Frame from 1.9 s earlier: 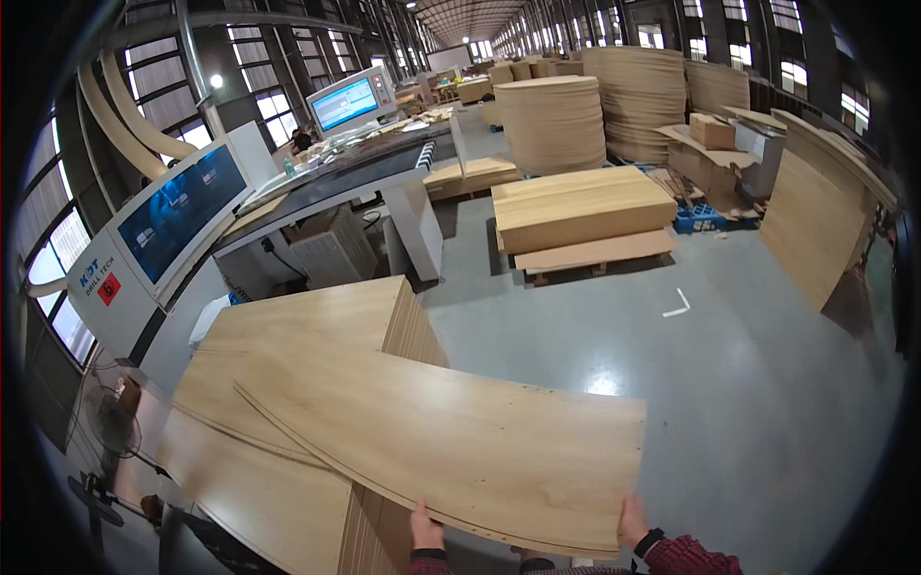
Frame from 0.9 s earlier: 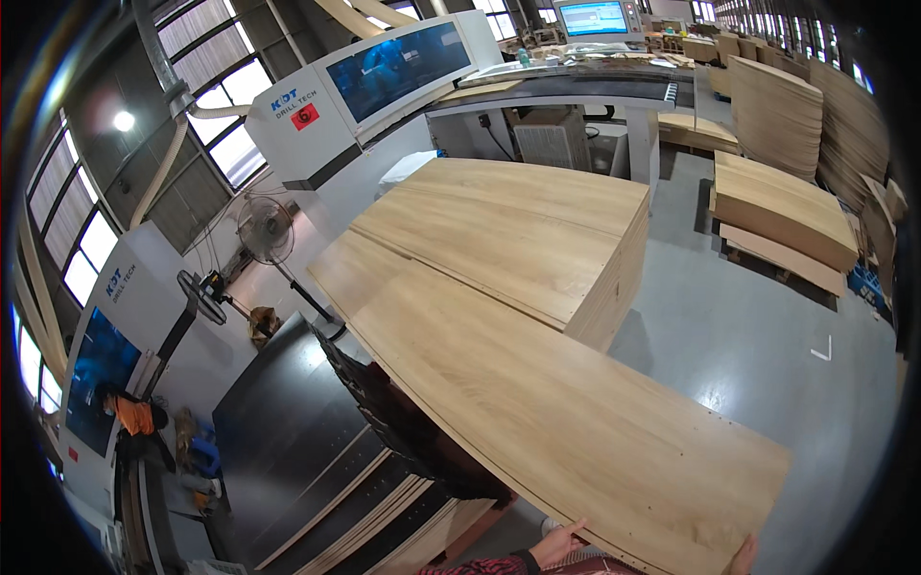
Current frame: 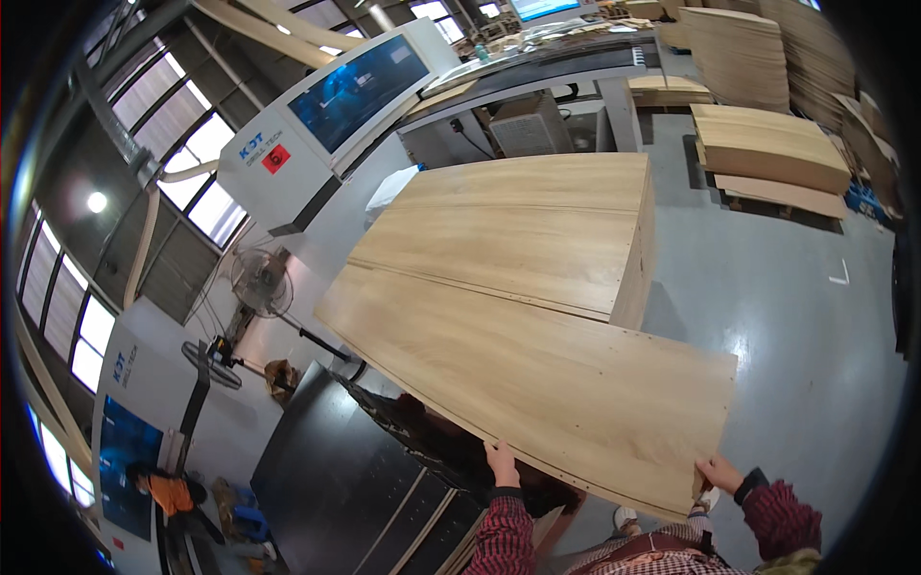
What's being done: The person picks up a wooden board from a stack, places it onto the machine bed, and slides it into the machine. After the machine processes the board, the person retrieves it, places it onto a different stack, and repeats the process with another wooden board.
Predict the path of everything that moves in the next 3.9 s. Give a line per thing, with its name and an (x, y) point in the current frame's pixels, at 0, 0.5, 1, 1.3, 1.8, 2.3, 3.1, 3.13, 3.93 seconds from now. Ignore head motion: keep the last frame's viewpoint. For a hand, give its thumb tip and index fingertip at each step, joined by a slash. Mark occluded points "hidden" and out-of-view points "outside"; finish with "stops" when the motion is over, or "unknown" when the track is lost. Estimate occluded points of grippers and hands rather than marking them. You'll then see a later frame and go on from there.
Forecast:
long light wooden board: (518, 377) (487, 362) (480, 356) (471, 348) (464, 342) (459, 341) hidden hidden hidden
left hand: (502, 441)/(488, 440) (499, 444)/(501, 440) (500, 448)/(508, 441) (500, 447)/(507, 440) (502, 446)/(510, 439) (510, 449)/(508, 443) (656, 284)/(657, 288) (660, 281)/(662, 287) (687, 187)/(691, 194)
right hand: (699, 460)/(697, 471) (633, 439)/(637, 454) (592, 425)/(599, 442) (572, 417)/(579, 434) (559, 413)/(564, 426) (563, 414)/(574, 433) (670, 283)/(670, 293) (681, 275)/(680, 284) (737, 329)/(736, 338)

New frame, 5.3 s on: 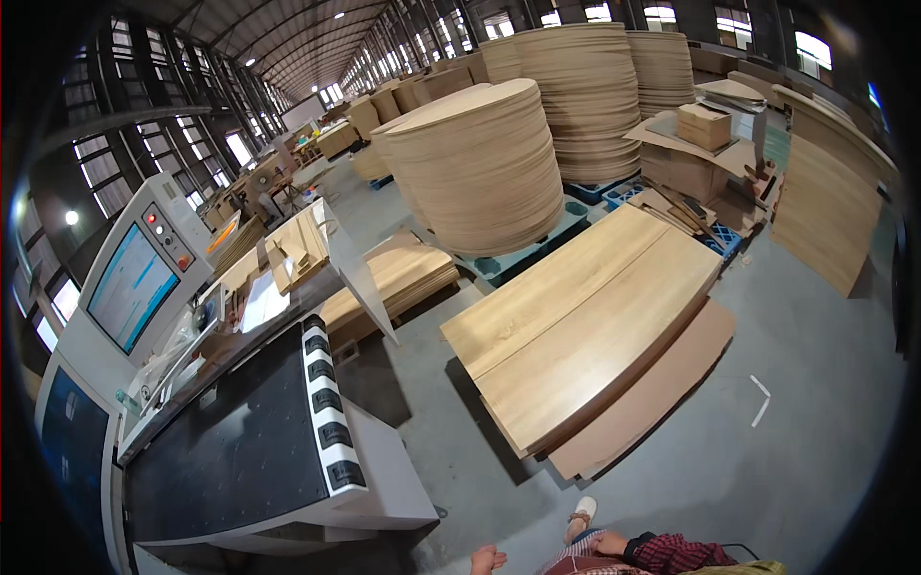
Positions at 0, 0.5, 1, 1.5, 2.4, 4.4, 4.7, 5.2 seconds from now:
long light wooden board: (612, 338) (612, 338) (586, 355) (594, 361) (691, 357) (686, 355) (675, 355) (634, 348)
left hand: (493, 546)/(499, 546) (502, 466)/(508, 470) (515, 445)/(515, 452) (525, 459)/(530, 463) (647, 408)/(646, 412) (694, 365)/(687, 366) (683, 357)/(675, 359) (666, 339)/(667, 339)
right hand: (593, 541)/(593, 544) (577, 488)/(577, 493) (554, 468)/(550, 474) (575, 434)/(582, 441) (690, 498)/(697, 499) (792, 276)/(788, 273) (764, 267)/(759, 264) (725, 262)/(719, 258)

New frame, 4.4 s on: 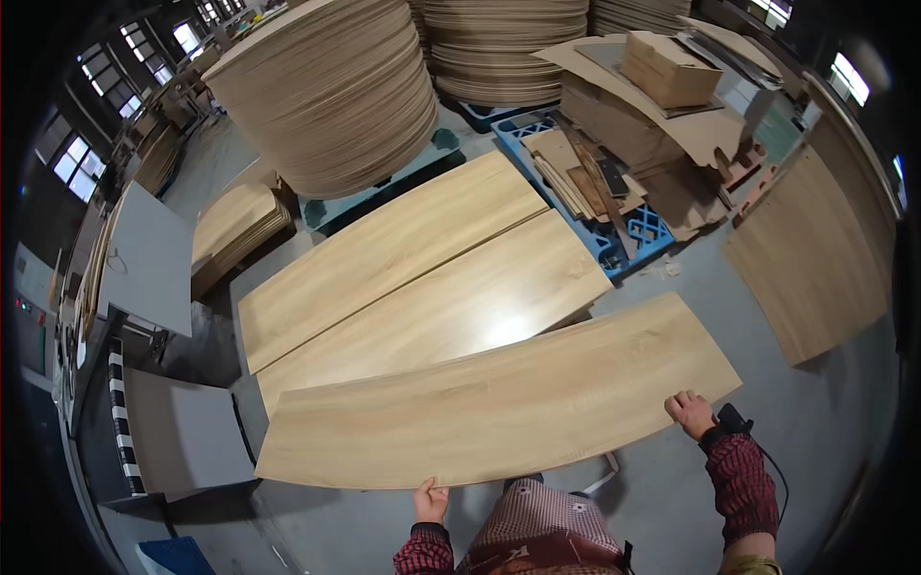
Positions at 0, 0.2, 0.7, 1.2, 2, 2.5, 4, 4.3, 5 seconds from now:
long light wooden board: (497, 410) (494, 375) (453, 324) hidden hidden hidden hidden hidden hidden
left hand: (431, 482)/(429, 473) (427, 460)/(424, 453) (425, 419)/(429, 418) (520, 510)/(522, 504) outside outside outside outside outside
right hand: (679, 419)/(674, 410) (647, 365)/(640, 357) (586, 322)/(580, 313) (526, 452)/(522, 449) (434, 494)/(440, 488) (323, 511)/(328, 506) (217, 537)/(222, 537) (231, 526)/(235, 528) (222, 532)/(224, 533)

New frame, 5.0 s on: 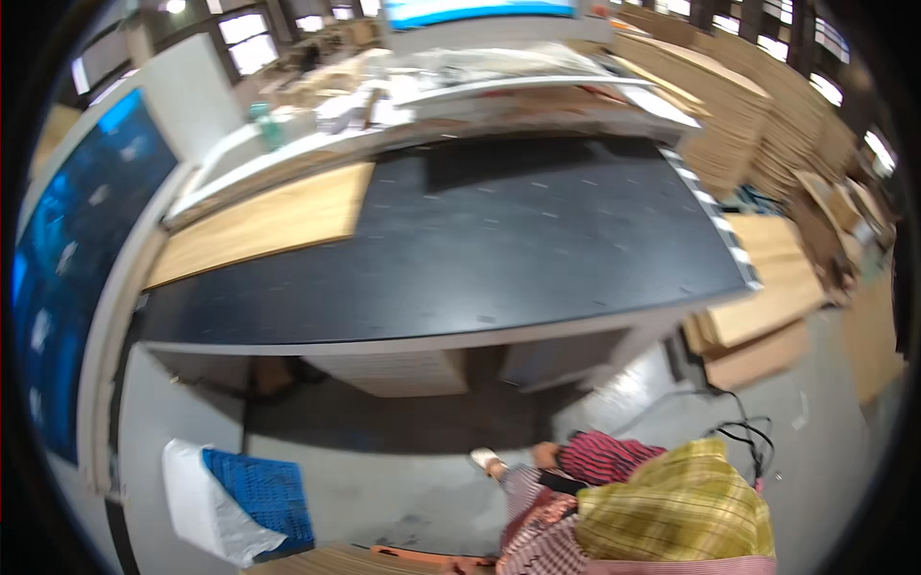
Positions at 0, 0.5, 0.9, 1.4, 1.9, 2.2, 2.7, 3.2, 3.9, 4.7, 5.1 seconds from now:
long light wooden board: (266, 223) (266, 223) (266, 223) (266, 223) (246, 239) (236, 265) (205, 343) (232, 362) (226, 379) (267, 533) outside
left hand: (448, 571)/(457, 571) (372, 552)/(382, 548) (326, 552)/(333, 549) (208, 449)/(212, 445) (206, 371)/(214, 367) (211, 381)/(222, 383) (203, 386)/(220, 384) (201, 404)/(211, 400) (197, 410)/(211, 413) (228, 382)/(252, 386) (389, 507)/(413, 517)
right hand: (525, 458)/(531, 457) (373, 486)/(378, 484) (315, 495)/(319, 495) (237, 337)/(231, 320) (270, 289)/(273, 268) (265, 324)/(269, 302) (257, 398)/(265, 385) (334, 328)/(354, 318) (364, 397)/(386, 412) outside unknown

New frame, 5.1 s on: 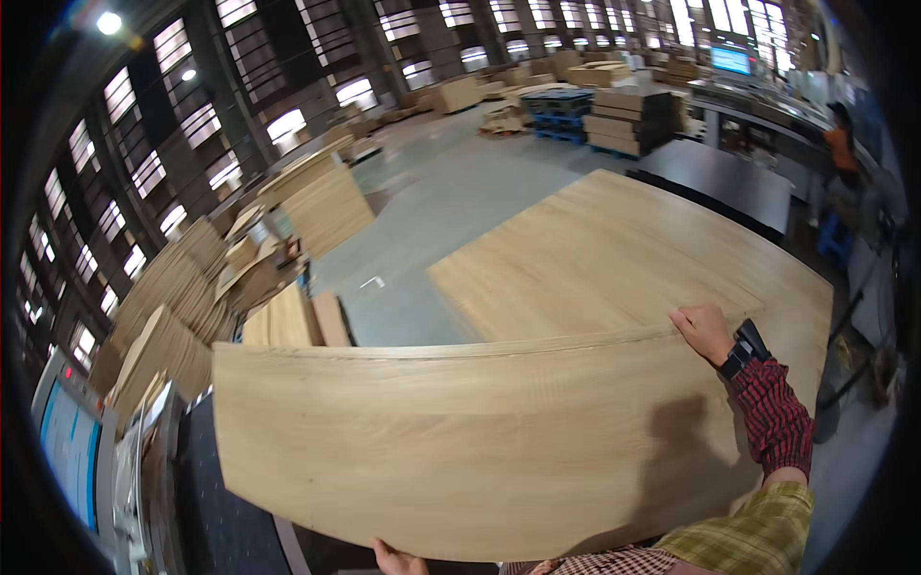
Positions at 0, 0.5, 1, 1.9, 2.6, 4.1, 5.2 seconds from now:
long light wooden board: (292, 316) (292, 316) (292, 316) (292, 316) (292, 316) (292, 316) (269, 340)
long light wooden board: (489, 438) (601, 383) (587, 408) (587, 408) hidden hidden hidden
left hand: (371, 540)/(383, 525) (491, 402)/(502, 397) (478, 348)/(472, 347) (393, 459)/(399, 463) (342, 430)/(348, 432) (317, 387)/(324, 385) (295, 356)/(297, 361)
right hand: (673, 317)/(684, 328) (761, 401)/(763, 418) (708, 339)/(711, 336) (436, 420)/(439, 425) (409, 375)/(413, 380) (331, 372)/(333, 372) (302, 347)/(305, 354)

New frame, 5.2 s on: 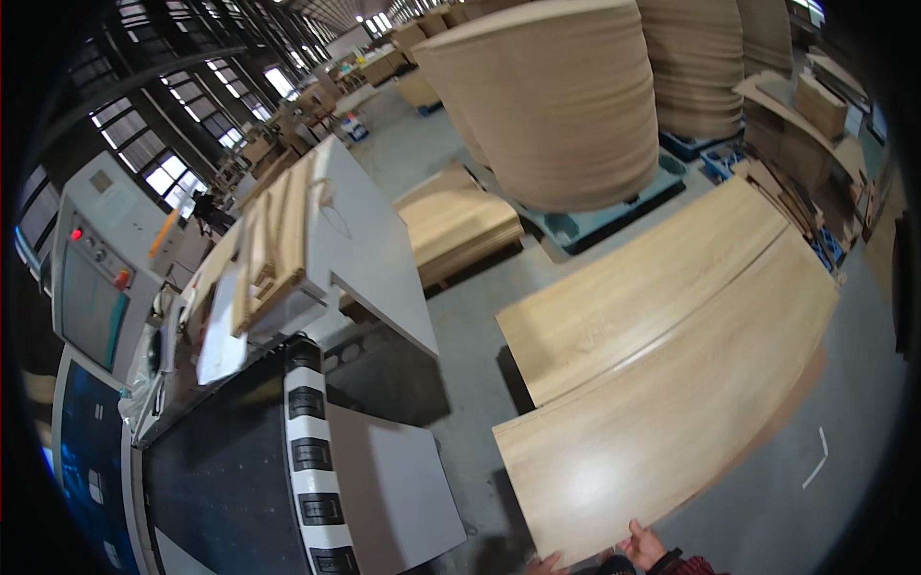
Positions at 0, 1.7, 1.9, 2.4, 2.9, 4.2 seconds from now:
long light wooden board: (676, 417) (382, 521) (347, 527) (281, 514) (234, 496) (189, 479)
left hand: (560, 568)/(561, 557) outside outside outside/(226, 572) (213, 562)/(203, 550) (174, 520)/(170, 511)
right hand: (634, 521)/(623, 520) outside outside outside outside/(216, 561) (180, 529)/(173, 517)

